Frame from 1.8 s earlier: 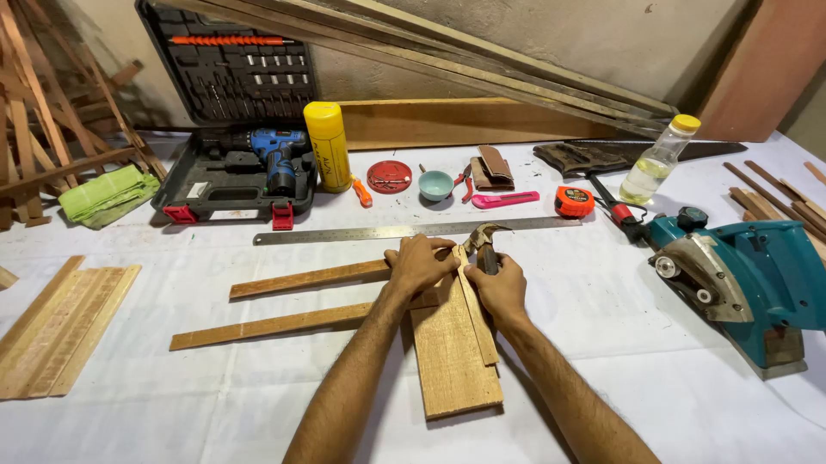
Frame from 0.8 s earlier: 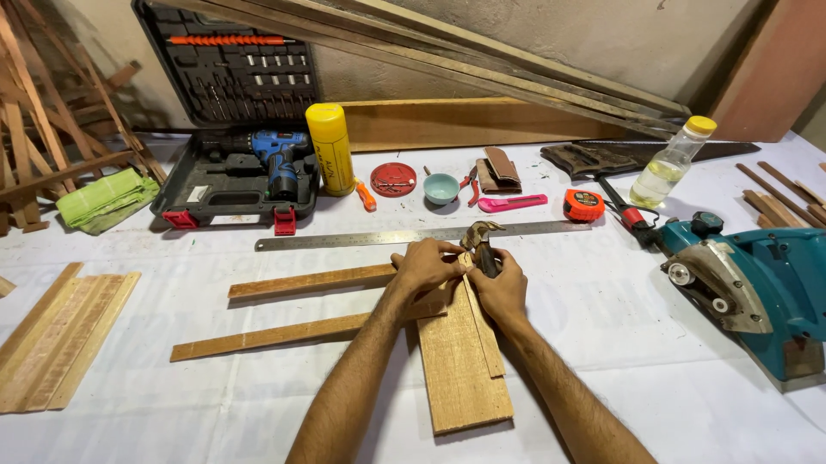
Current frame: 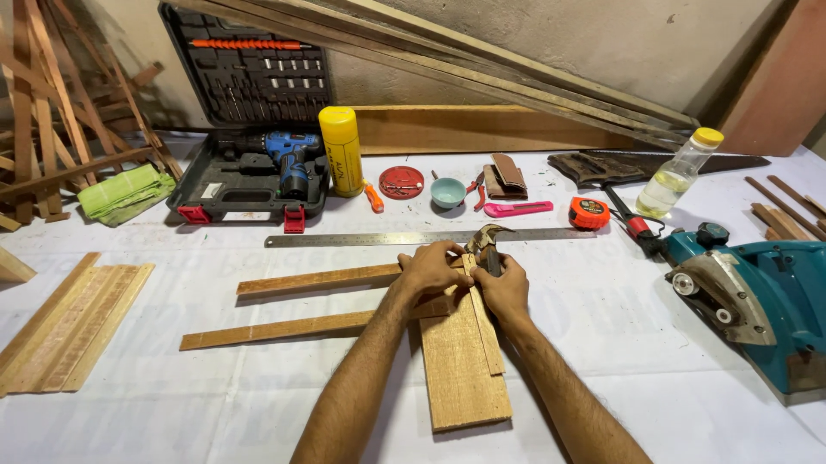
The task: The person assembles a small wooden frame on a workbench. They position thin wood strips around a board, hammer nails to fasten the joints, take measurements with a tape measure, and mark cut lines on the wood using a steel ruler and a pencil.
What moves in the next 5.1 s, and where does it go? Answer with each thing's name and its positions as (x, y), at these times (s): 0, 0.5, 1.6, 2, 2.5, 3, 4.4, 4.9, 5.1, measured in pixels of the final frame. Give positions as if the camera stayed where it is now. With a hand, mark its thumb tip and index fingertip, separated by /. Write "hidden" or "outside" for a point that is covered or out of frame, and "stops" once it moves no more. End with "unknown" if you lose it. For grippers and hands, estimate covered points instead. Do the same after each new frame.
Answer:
right hand: (474, 269)/(485, 258) (478, 264)/(490, 264) (483, 256)/(501, 262) stops

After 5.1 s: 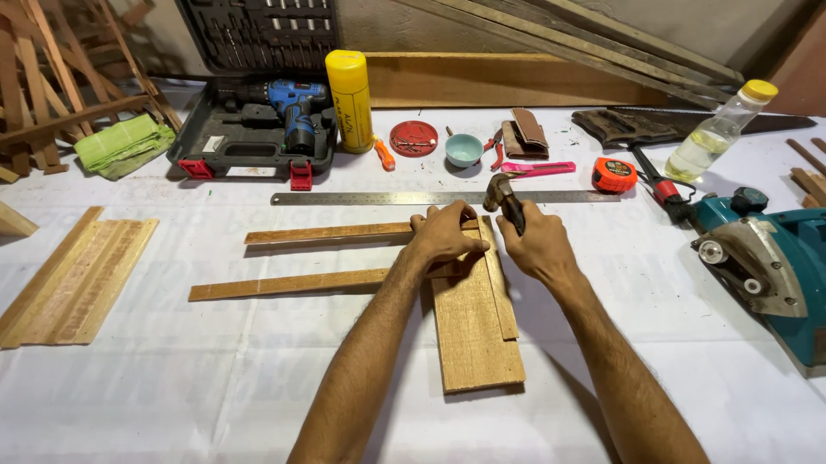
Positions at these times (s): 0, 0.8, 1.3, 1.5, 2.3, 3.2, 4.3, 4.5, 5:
claw hammer with black handle: (511, 208) (506, 216) (520, 218) (518, 222) (517, 229) (512, 222) stops
short thin wood strip: (498, 278) (498, 279) (490, 281) (490, 286) (493, 275) (479, 249) (480, 247) stops
long thin wood strip: (325, 281) (325, 281) (325, 281) (325, 281) (325, 281) (319, 302) (345, 301) stops
left hand: (489, 252)/(470, 216) (488, 250)/(470, 213) (483, 221)/(472, 222) (485, 223)/(473, 225) (471, 230)/(461, 214) (443, 295)/(439, 279) (480, 306)/(478, 294) (484, 304)/(480, 293) (484, 301)/(482, 293)
right hand: (502, 220)/(516, 223) (496, 227)/(512, 233) (505, 220)/(509, 242) (503, 227)/(515, 237) (505, 240)/(531, 216) (477, 248)/(485, 242) (493, 307)/(489, 290) stops

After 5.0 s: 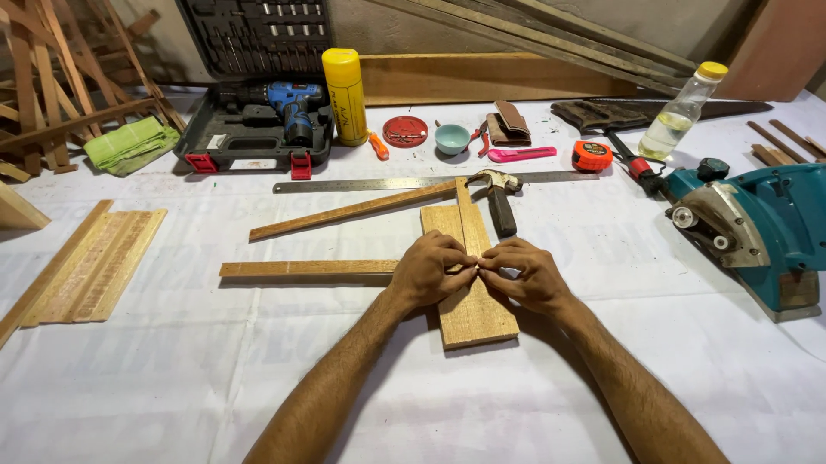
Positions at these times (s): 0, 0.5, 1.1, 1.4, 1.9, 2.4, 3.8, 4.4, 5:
wide wooden board: (467, 276) (467, 276) (467, 276) (467, 276) (467, 276) (468, 277) (401, 235) (391, 216) (393, 218)
short thin wood strip: (470, 222) (471, 224) (470, 219) (473, 217) (471, 214) (475, 215) (384, 201) (395, 185) (418, 177)
long thin wood strip: (355, 210) (355, 210) (355, 210) (355, 210) (355, 210) (355, 210) (277, 177) (276, 184) (297, 194)
long thin wood strip: (348, 268) (348, 270) (348, 270) (350, 267) (352, 264) (357, 265) (255, 366) (291, 341) (332, 278)
left hand: (474, 273)/(471, 266) (474, 273)/(473, 266) (474, 270)/(474, 258) (478, 269)/(476, 257) (478, 263)/(476, 257) (488, 265)/(489, 248) (395, 238)/(396, 227) (423, 229)/(423, 212) (452, 215)/(445, 209)
right hand: (484, 274)/(481, 263) (482, 276)/(482, 261) (488, 272)/(486, 261) (492, 267)/(490, 252) (489, 266)/(488, 254) (482, 283)/(498, 247) (438, 271)/(407, 207) (442, 214)/(435, 201) (454, 218)/(452, 204)

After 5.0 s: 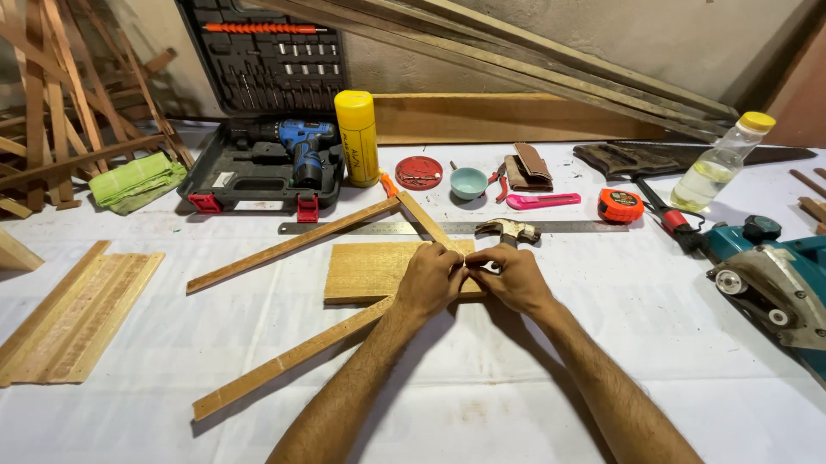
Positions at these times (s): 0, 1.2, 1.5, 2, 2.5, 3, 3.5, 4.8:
long thin wood strip: (333, 336) (334, 339) (332, 335) (353, 324) (353, 324) (353, 324) (353, 324) (328, 330)
left hand: (467, 271)/(460, 264) (461, 276)/(455, 273) (460, 276)/(454, 272) (446, 212)/(439, 209) (415, 178)/(414, 175) (413, 189)/(410, 193) (423, 151)/(422, 156) (458, 251)/(453, 252)
right hand: (469, 274)/(467, 259) (473, 274)/(469, 266) (470, 273)/(467, 263) (463, 208)/(463, 204) (437, 177)/(439, 176) (421, 180)/(428, 180) (427, 159)/(430, 161) (495, 248)/(517, 252)

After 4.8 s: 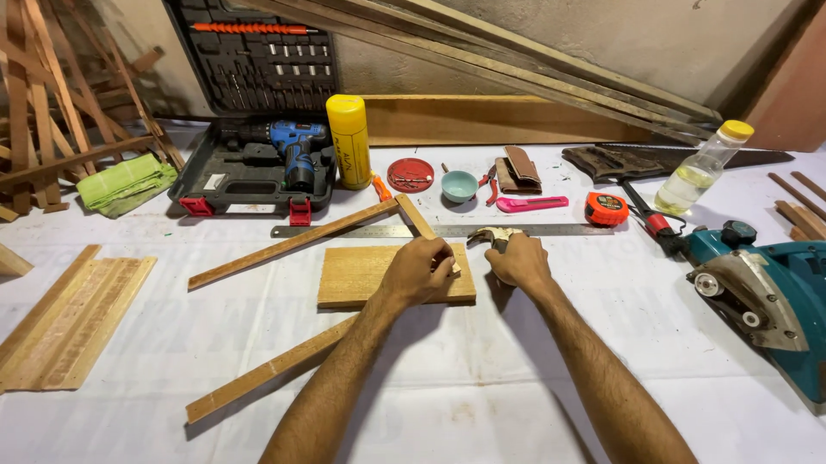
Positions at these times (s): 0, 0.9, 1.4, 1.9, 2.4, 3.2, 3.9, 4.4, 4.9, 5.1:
claw hammer with black handle: (501, 249) (487, 246) (487, 242) (482, 240) (484, 235) (484, 244) (487, 238) (482, 248) (506, 239) (510, 239)
long thin wood strip: (324, 340) (326, 338) (330, 336) (335, 329) stops
right hand: (489, 254)/(511, 258) (478, 254)/(478, 267) (479, 249)/(488, 268) (476, 247)/(486, 257) (476, 243)/(481, 246) (477, 253)/(489, 260) (481, 247)/(485, 244) (475, 257)/(483, 259) (497, 244)/(504, 245) (500, 245)/(507, 251)

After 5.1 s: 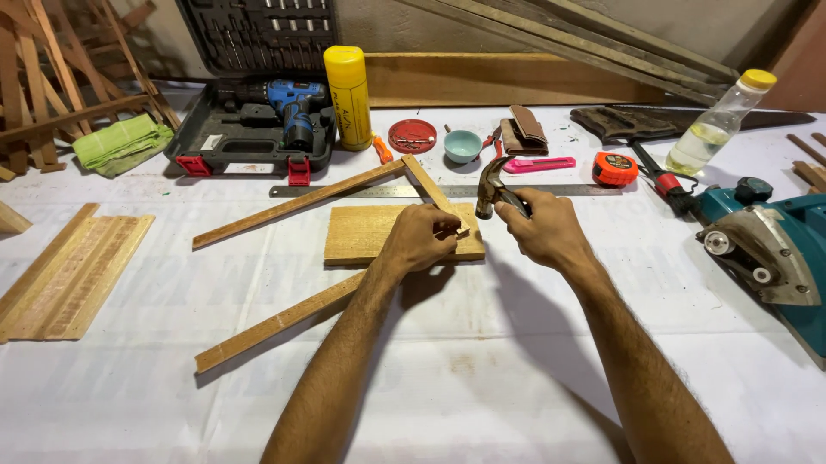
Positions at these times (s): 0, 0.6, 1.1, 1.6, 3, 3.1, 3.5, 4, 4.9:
claw hammer with black handle: (508, 198) (513, 199) (515, 192) (514, 212) (541, 214) (542, 217) (541, 218) (550, 231) (550, 231)
short thin wood strip: (436, 193) (451, 195) (453, 196) (454, 195) (454, 199) (453, 200) (455, 200) (459, 206) (467, 218)
long thin wood strip: (302, 201) (302, 201) (302, 201) (302, 201) (302, 201) (302, 201) (302, 201) (306, 225) (307, 224)
long thin wood strip: (336, 294) (355, 299) (360, 300) (362, 299) (356, 300) (355, 300) (358, 300) (354, 277) (365, 326)
left hand: (455, 238)/(456, 223) (476, 241)/(475, 228) (475, 243)/(475, 231) (475, 243)/(464, 218) (471, 250)/(464, 220) (470, 250)/(465, 215) (459, 270)/(444, 243) (441, 266)/(439, 250) (452, 276)/(439, 260)
right hand: (498, 205)/(505, 214) (504, 207)/(508, 216) (504, 202)/(514, 207) (507, 223)/(515, 225) (529, 225)/(550, 204) (529, 229)/(551, 210) (509, 223)/(515, 228) (489, 243)/(487, 250) (489, 250)/(490, 248)

